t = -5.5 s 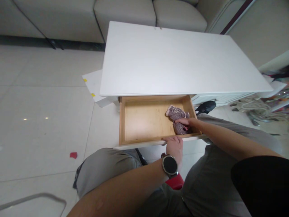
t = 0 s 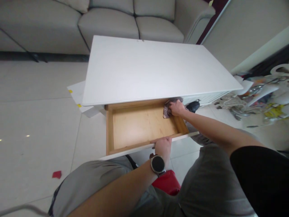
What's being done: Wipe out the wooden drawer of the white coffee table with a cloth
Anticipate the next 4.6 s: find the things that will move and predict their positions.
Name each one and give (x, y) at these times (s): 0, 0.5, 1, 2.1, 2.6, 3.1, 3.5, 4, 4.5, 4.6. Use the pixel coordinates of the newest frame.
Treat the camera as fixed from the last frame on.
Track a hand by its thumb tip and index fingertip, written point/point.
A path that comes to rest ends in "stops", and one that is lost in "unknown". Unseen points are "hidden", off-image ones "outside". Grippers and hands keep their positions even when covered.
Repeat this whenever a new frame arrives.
mauve patterned cloth: (178, 122) (177, 125) (166, 116) (109, 125) (110, 116) (111, 145) (133, 138) (125, 121) (121, 121) (107, 148)

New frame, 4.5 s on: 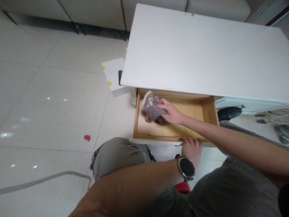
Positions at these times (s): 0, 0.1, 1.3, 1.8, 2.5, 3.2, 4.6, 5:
mauve patterned cloth: (153, 108) (136, 131) (172, 129) (204, 130) (212, 123) (183, 114) (178, 127) (196, 121)
wooden drawer with white front: (175, 119) (175, 119) (175, 119) (185, 123) (179, 118) (176, 111) (177, 109) (175, 106)
left hand: (197, 147)/(198, 139) (196, 148)/(197, 143) (191, 152)/(193, 147) (183, 147)/(195, 135) (175, 139)/(172, 133) (165, 127)/(165, 121) (132, 122)/(135, 119) (134, 115)/(136, 114)
right hand: (159, 115)/(152, 111) (150, 131)/(141, 132) (181, 137)/(183, 140) (209, 137)/(212, 140) (226, 119)/(211, 117) (191, 117)/(183, 113) (190, 130)/(176, 129) (210, 123)/(196, 121)

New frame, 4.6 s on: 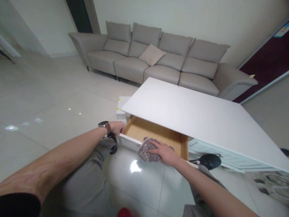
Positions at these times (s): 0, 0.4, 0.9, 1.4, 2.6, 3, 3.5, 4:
mauve patterned cloth: (149, 151) (166, 151) (151, 141) (134, 135) (126, 133) (125, 134) (125, 133) (131, 131)
left hand: (117, 136)/(120, 136) (121, 132)/(123, 132) (123, 128)/(125, 129) (122, 128)/(123, 129) (120, 130)/(122, 129) (120, 131)/(123, 129) (121, 132)/(125, 127) (122, 133)/(126, 131)
right hand: (158, 156)/(147, 152) (177, 157)/(165, 150) (162, 146)/(151, 141) (137, 138)/(133, 136) (125, 134)/(124, 134) (124, 134)/(123, 133) (123, 134)/(121, 132) (127, 137)/(126, 134)

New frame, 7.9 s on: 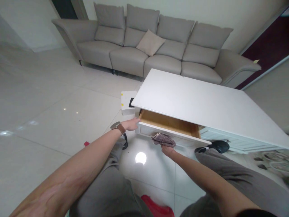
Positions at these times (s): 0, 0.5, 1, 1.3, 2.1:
mauve patterned cloth: (163, 140) (185, 147) (159, 146) (144, 146) (164, 114)
right hand: (159, 150)/(157, 151) (181, 154)/(178, 156) unknown

